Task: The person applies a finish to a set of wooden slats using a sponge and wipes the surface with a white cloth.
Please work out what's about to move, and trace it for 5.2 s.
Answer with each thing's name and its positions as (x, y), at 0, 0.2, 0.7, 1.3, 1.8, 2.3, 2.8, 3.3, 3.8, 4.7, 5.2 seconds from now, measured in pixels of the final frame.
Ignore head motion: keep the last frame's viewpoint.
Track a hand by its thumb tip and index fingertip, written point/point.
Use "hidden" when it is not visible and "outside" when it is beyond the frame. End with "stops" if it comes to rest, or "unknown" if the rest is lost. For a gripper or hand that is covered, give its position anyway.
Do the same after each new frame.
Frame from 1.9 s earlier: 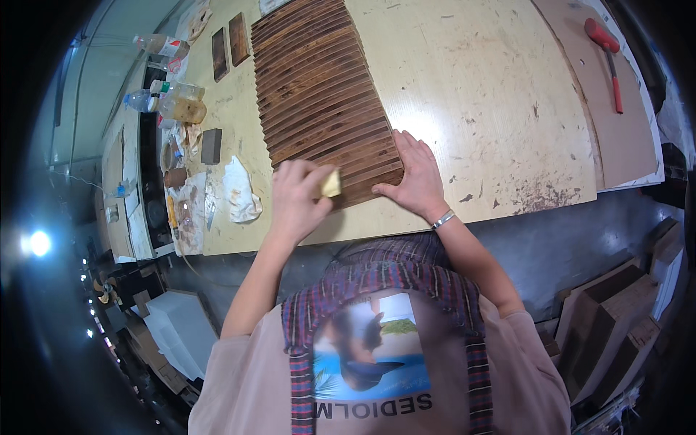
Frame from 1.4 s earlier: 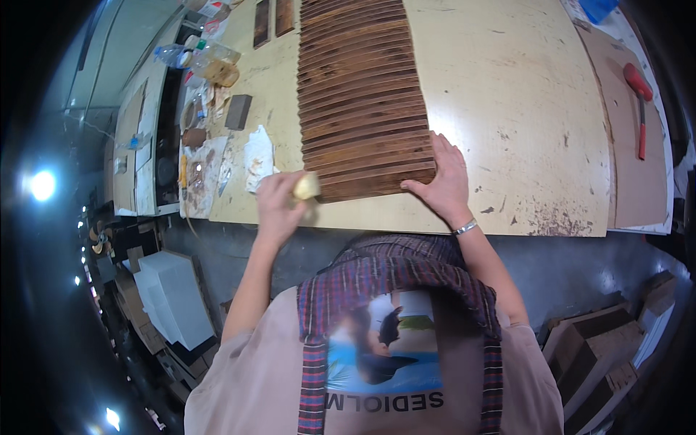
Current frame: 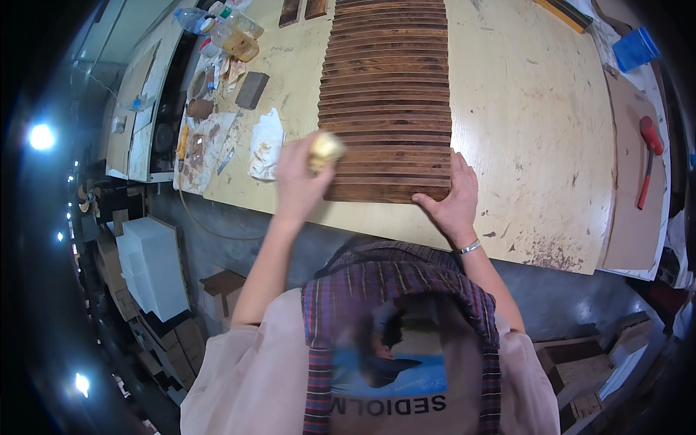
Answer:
yellow sponge: (325, 150) (340, 150) (306, 126) (432, 121) (400, 107) (367, 92) (405, 80) (437, 76) (420, 89) (429, 95) (384, 97)
left hand: (329, 163)/(320, 137) (342, 163)/(334, 139) (320, 132)/(305, 110) (416, 129)/(435, 108) (390, 110)/(407, 93) (359, 98)/(372, 80) (392, 84)/(415, 68) (421, 79)/(451, 70) (402, 90)/(433, 83) (409, 99)/(440, 86) (367, 102)/(393, 83)
right hand: (416, 196)/(455, 151) (416, 197)/(454, 150) (416, 196)/(454, 150) (421, 163)/(460, 125) (428, 139)/(449, 110) (427, 139)/(449, 108) (427, 138)/(449, 109) (428, 117)/(452, 90) (425, 114)/(449, 90) (418, 125)/(450, 90) (420, 132)/(449, 90)

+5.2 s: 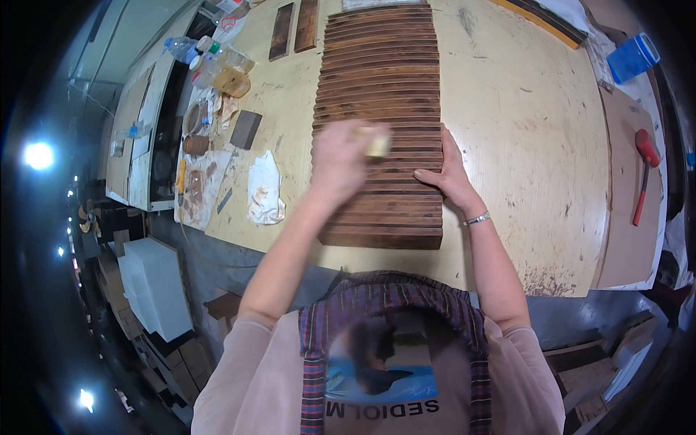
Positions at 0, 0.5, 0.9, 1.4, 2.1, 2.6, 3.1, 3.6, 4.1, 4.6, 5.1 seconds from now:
yellow sponge: (376, 144) (330, 149) (337, 119) (331, 116) (439, 95) (435, 98) (426, 77) (439, 75) (309, 82) (374, 67) (286, 112)
left hand: (359, 148)/(384, 129) (316, 160)/(334, 135) (325, 133)/(341, 104) (327, 119)/(351, 103) (421, 97)/(447, 85) (412, 100)/(439, 87) (414, 86)/(434, 68) (422, 78)/(450, 69) (302, 93)/(312, 64) (361, 70)/(385, 58) (282, 120)/(282, 100)
right hand: (414, 172)/(442, 125) (412, 173)/(438, 124) (420, 158)/(439, 124) (413, 159)/(439, 126) (407, 126)/(433, 93) (411, 130)/(441, 99) (413, 130)/(443, 100) (413, 133)/(441, 103) (411, 119)/(443, 94) (404, 104)/(440, 78) (420, 99)/(431, 74)

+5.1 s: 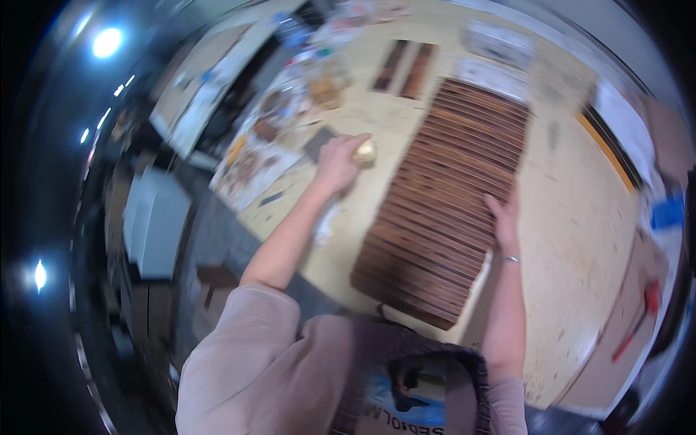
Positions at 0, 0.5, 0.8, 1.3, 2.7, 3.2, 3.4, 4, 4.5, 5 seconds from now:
yellow sponge: (364, 151) (238, 182) (247, 177) (246, 180) (256, 170) (242, 175) (250, 177) (244, 174) (240, 176) (276, 169)
left hand: (357, 157)/(366, 138) (242, 188)/(233, 179) (247, 184)/(241, 175) (249, 184)/(239, 178) (243, 171)/(250, 165) (245, 179)/(234, 172) (251, 180)/(242, 175) (250, 178)/(241, 176) (247, 181)/(237, 177) (262, 168)/(277, 161)
right hand: (487, 196)/(504, 174) (506, 198)/(527, 181) (517, 199)/(533, 184) (516, 200)/(534, 186) (509, 198)/(528, 182) (515, 199)/(533, 185) (517, 200)/(535, 186) (516, 201)/(538, 188) (515, 200)/(534, 186) (504, 197)/(523, 181)

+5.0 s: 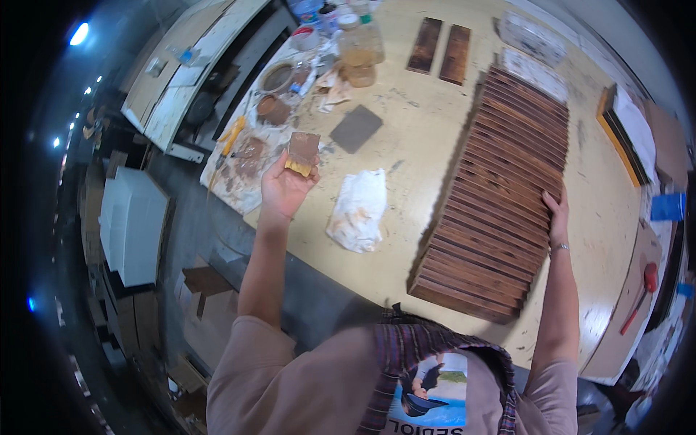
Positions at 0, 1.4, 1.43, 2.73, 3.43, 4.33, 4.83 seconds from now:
yellow sponge: (301, 154) (264, 158) (274, 165) (534, 155) (532, 140) (524, 134) (506, 109)
left hand: (284, 154)/(303, 145) (266, 165)/(255, 152) (268, 166)/(257, 154) (521, 149)/(540, 146) (524, 135)/(542, 136) (517, 129)/(538, 132) (499, 104)/(522, 104)
right hand: (544, 192)/(555, 176) (544, 206)/(555, 188) (544, 206)/(555, 188) (522, 202)/(546, 181) (523, 193)/(550, 168) stops

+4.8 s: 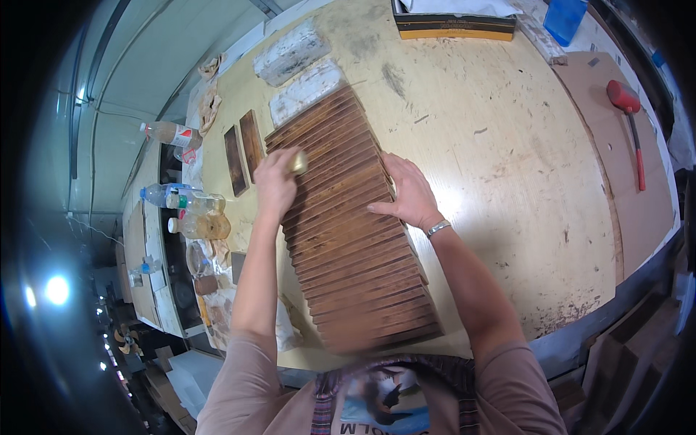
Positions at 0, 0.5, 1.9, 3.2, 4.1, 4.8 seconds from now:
yellow sponge: (297, 162) (293, 170) (271, 179) (340, 99) (246, 160) (330, 101)
left hand: (291, 165)/(303, 143) (289, 176)/(296, 155) (271, 191)/(272, 168) (328, 109)/(345, 90) (243, 164)/(249, 144) (320, 112)/(330, 92)

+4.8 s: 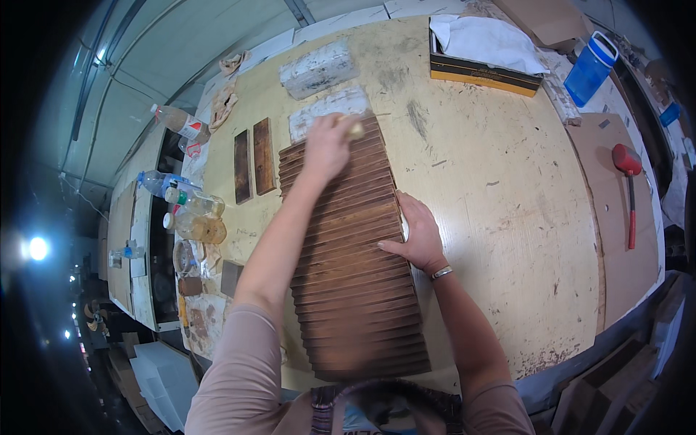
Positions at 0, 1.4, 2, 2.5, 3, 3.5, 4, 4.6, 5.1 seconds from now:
yellow sponge: (353, 128) (303, 170) (263, 172) (275, 162) (271, 161) (337, 144) (267, 177) (283, 179) (330, 161)
left hand: (341, 137)/(355, 119) (297, 178)/(303, 162) (261, 181)/(267, 161) (274, 173)/(282, 155) (270, 168)/(275, 150) (327, 151)/(329, 136) (267, 186)/(269, 166) (273, 189)/(276, 172) (316, 169)/(327, 151)

